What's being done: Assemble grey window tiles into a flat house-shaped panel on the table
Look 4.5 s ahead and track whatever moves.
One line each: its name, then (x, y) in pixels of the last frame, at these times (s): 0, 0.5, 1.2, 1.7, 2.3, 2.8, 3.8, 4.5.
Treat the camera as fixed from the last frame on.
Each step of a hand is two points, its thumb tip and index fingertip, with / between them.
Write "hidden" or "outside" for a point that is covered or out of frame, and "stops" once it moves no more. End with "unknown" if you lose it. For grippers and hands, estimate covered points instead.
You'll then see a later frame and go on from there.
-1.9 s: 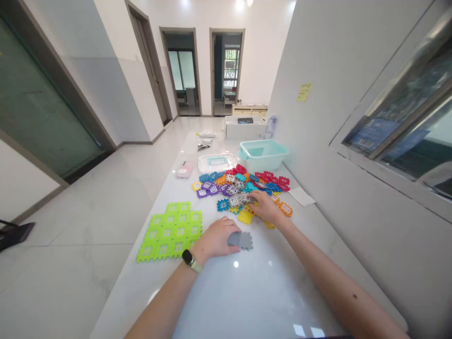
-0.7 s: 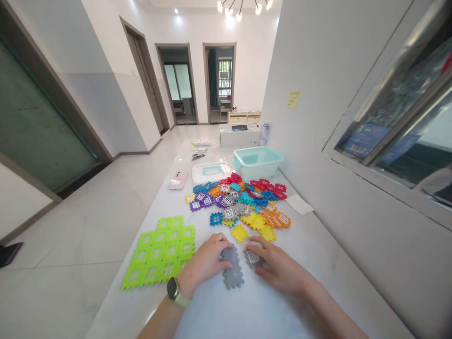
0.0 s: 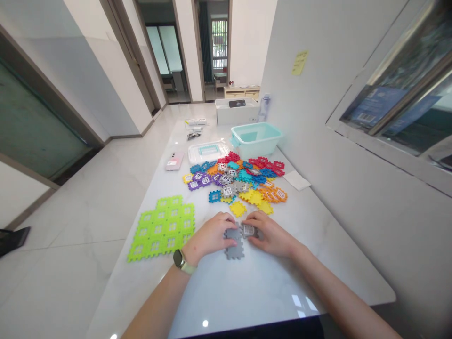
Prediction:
grey tile panel: (234, 244) (234, 244) (235, 242) (235, 243) (230, 242) (230, 242) (226, 233) (226, 233)
grey window tile: (249, 230) (246, 230) (248, 230) (246, 230) (242, 230) (242, 230) (233, 223) (232, 223)
grey window tile: hidden hidden hidden (227, 190) (228, 204) (232, 209) (236, 241) (235, 238)
left hand: (238, 246)/(242, 232) (238, 246)/(243, 231) (239, 247)/(243, 230) (236, 245)/(244, 231) (224, 207)/(219, 207) (234, 215)/(226, 202) (226, 244)/(227, 218) (227, 243)/(226, 221)
right hand: (251, 239)/(240, 228) (251, 239)/(237, 226) (249, 239)/(236, 230) (239, 202)/(227, 193) (233, 213)/(227, 194) (236, 221)/(232, 200) (234, 238)/(234, 236) (236, 233)/(233, 233)

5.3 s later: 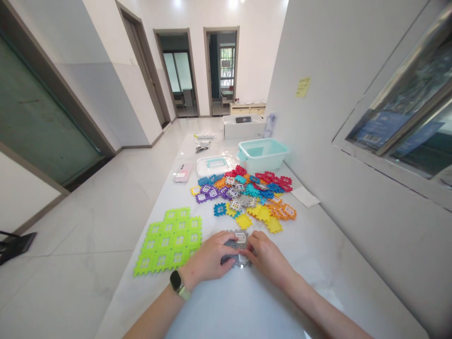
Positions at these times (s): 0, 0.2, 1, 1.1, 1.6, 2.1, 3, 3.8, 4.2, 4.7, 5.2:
grey tile panel: (236, 250) (237, 248) (234, 256) (234, 256) (230, 258) (230, 249) (234, 248) (236, 252) (238, 263) stops
grey window tile: (243, 258) (244, 255) (239, 262) (241, 256) (236, 252) (233, 239) (234, 237) (235, 238) (238, 249) (234, 249) (234, 249)
grey window tile: hidden hidden (236, 204) (236, 204) (240, 209) (250, 256) (251, 253) (250, 255) (253, 271) stops
plain grey tile: hidden hidden (244, 201) (244, 201) (244, 201) (244, 201) (244, 201) (244, 201) (243, 201) (252, 225) (248, 248)
left hand: (236, 264)/(244, 258) (244, 273)/(242, 256) (241, 274)/(247, 259) (239, 266)/(245, 252) (238, 278)/(245, 251) (241, 268)/(238, 234) (242, 268)/(242, 234) (241, 271)/(238, 231) (247, 287)/(245, 242) (242, 283)/(239, 243) (241, 283)/(240, 241)
right hand: (245, 251)/(248, 254) (246, 257)/(249, 255) (251, 222)/(250, 223) (247, 213)/(244, 209) (238, 215)/(235, 203) (256, 268)/(242, 246) (249, 264)/(240, 250) (250, 226)/(246, 221) (241, 206)/(242, 200) (253, 231)/(245, 221) (252, 258)/(242, 248)

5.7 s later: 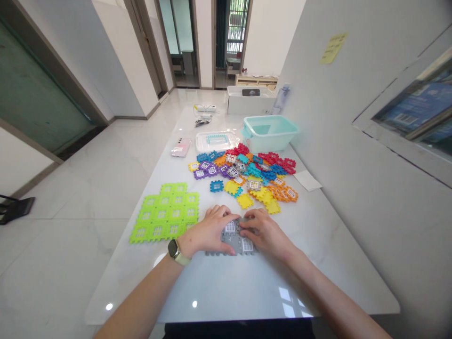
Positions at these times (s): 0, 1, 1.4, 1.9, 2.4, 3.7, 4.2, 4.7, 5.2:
grey tile panel: (232, 237) (238, 238) (237, 247) (234, 246) (231, 251) (231, 250) (225, 246) stops
grey window tile: (230, 227) (237, 228) (242, 235) (238, 235) (237, 243) (237, 241) (230, 235) stops
grey window tile: (246, 245) (249, 250) (232, 260) (225, 260) (220, 264) (222, 266) (216, 257) stops
plain grey tile: (244, 227) (251, 231) (250, 255) (244, 256) (240, 266) (241, 264) (235, 254) stops
grey window tile: (254, 186) (254, 184) (252, 216) (253, 221) (252, 226) (248, 223) (243, 217) stops
grey window tile: hidden hidden hidden (233, 172) (233, 172) (231, 173) (236, 205) (240, 216) (236, 215)
left hand: (238, 258)/(243, 220) (245, 257)/(245, 222) (229, 254)/(247, 251) (241, 265)/(241, 230) (239, 268)/(242, 236) (249, 258)/(246, 226) (238, 213)/(234, 201) (241, 215)/(234, 211) (236, 209)/(232, 206)
right hand: (242, 233)/(238, 229) (253, 190)/(254, 184) (249, 224)/(252, 213) (257, 235)/(253, 224) (252, 236)/(246, 221) (240, 173)/(236, 166) (246, 205)/(244, 197) (250, 212)/(243, 206) (250, 214)/(248, 214)

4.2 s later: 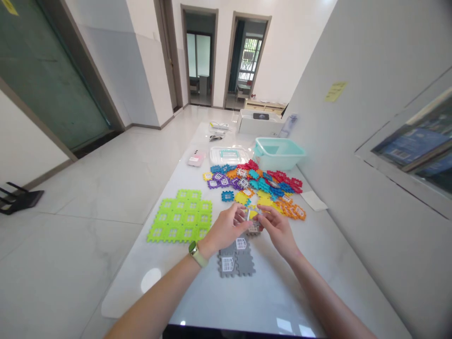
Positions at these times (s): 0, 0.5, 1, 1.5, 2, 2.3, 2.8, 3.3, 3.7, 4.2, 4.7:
grey tile panel: (236, 254) (236, 254) (236, 254) (236, 254) (237, 251) (238, 254) (238, 252) (239, 253) (241, 247) (241, 240) (244, 243)
grey window tile: (227, 265) (227, 265) (227, 265) (227, 265) (229, 264) (227, 264) (228, 264) (228, 264) (231, 262) (228, 254) (230, 256)
plain grey tile: (244, 264) (244, 264) (244, 264) (244, 264) (246, 263) (244, 264) (245, 263) (245, 263) (248, 258) stops
grey window tile: (251, 214) (256, 224) (251, 223) (250, 226) (258, 242) (258, 242) (257, 241) (256, 242) (255, 237) (256, 236) (258, 236)
grey window tile: hidden hidden hidden hidden hidden hidden hidden hidden (242, 181) (252, 194) (270, 240)
left hand: (252, 222)/(247, 211) (255, 224)/(247, 220) (250, 218)/(246, 216) (252, 230)/(249, 220) (244, 228)/(248, 223) (251, 243)/(254, 230) (251, 242)/(254, 234) (256, 248)/(251, 234) (254, 241)/(249, 228) (243, 207)/(235, 195) (247, 230)/(255, 222)
right hand: (260, 215)/(257, 208) (264, 221)/(257, 216) (264, 224)/(261, 225) (255, 242)/(247, 230) (258, 255)/(254, 233) (257, 256)/(251, 235) (257, 250)/(250, 238) (256, 198)/(250, 194) (243, 186)/(242, 182) (256, 205)/(255, 189) (276, 251)/(271, 246)

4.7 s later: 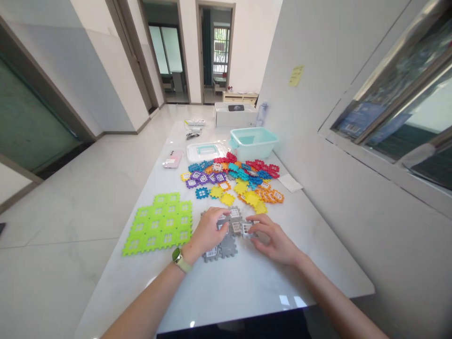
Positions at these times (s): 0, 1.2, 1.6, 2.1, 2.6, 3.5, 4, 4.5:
grey tile panel: (223, 236) (224, 230) (222, 232) (232, 248) (228, 258) (230, 266) stops
grey window tile: hidden (222, 212) (220, 214) (219, 233) (212, 251) (213, 263) stops
grey window tile: hidden hidden hidden (233, 244) (229, 253) (230, 263) stops
grey window tile: (210, 252) hidden hidden (241, 273) (246, 278) (251, 288) stops
plain grey tile: (228, 248) hidden hidden (249, 256) (246, 255) (248, 262) stops
grey window tile: (235, 214) (235, 211) (232, 212) (228, 220) (215, 234) (213, 243) stops
grey window tile: (237, 227) (238, 224) (236, 226) (239, 229) (229, 233) (229, 242) stops
grey window tile: (248, 229) (242, 239) (241, 242) (253, 239) (244, 236) (244, 243) stops
grey window tile: hidden hidden hidden (215, 167) (215, 167) (214, 167) (211, 219) (223, 221)
left hand: (226, 223)/(233, 214) (238, 246)/(242, 237) (237, 242)/(240, 241) (209, 209)/(211, 206) (220, 222)/(227, 218) (216, 230)/(224, 226) (211, 228)/(214, 231) (219, 231)/(228, 210)
right hand: (255, 238)/(249, 234) (246, 248)/(239, 242) (248, 248)/(236, 241) (266, 242)/(251, 237) (247, 242)/(239, 235) (219, 172)/(215, 169) (227, 225)/(226, 222) (238, 227)/(228, 227)

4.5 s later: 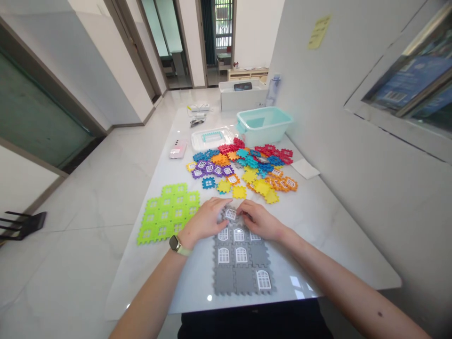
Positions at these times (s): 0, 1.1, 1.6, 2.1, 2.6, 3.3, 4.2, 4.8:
grey window tile: (230, 215) (232, 214) (234, 220) (222, 221) (216, 223) (220, 226) (221, 221) (221, 221)
left hand: (228, 221)/(236, 201) (226, 208)/(229, 204) (227, 212)/(231, 204) (220, 211)/(224, 200) (222, 237)/(227, 202) (223, 237)/(221, 195) (222, 226)/(228, 212) (216, 232)/(219, 213)
right hand: (248, 217)/(237, 217) (237, 219)/(232, 202) (236, 220)/(230, 211) (227, 215)/(228, 209) (226, 217)/(220, 214) (221, 229)/(221, 223) (264, 171)/(260, 171) (270, 166)/(271, 166)

